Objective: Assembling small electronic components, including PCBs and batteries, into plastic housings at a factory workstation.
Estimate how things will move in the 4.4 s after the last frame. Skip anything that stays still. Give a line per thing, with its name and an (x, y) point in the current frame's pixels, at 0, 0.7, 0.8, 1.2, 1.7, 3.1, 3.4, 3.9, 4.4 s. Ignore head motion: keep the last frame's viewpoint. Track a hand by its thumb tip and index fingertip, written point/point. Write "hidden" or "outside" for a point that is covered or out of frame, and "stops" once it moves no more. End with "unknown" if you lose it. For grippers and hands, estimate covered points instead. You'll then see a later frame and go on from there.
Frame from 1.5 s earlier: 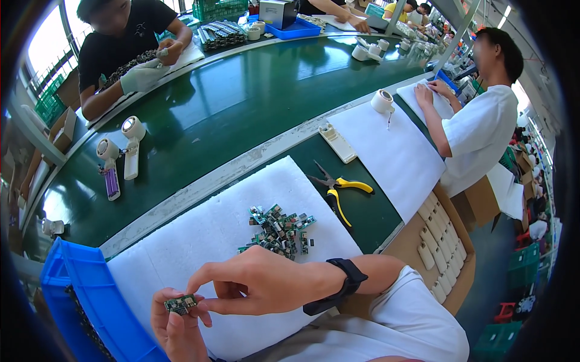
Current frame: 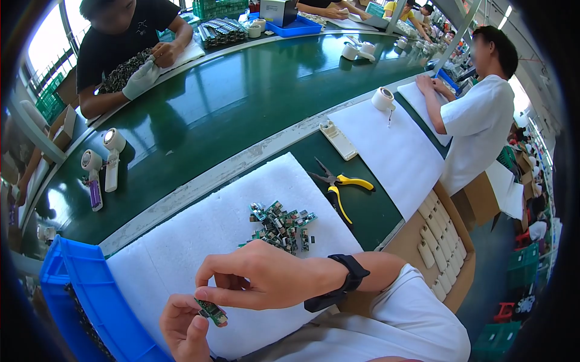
left hand: (200, 314)/(203, 303) (211, 318)/(209, 303) (211, 318)/(209, 303) (205, 314)/(204, 304) (208, 315)/(203, 307) stops

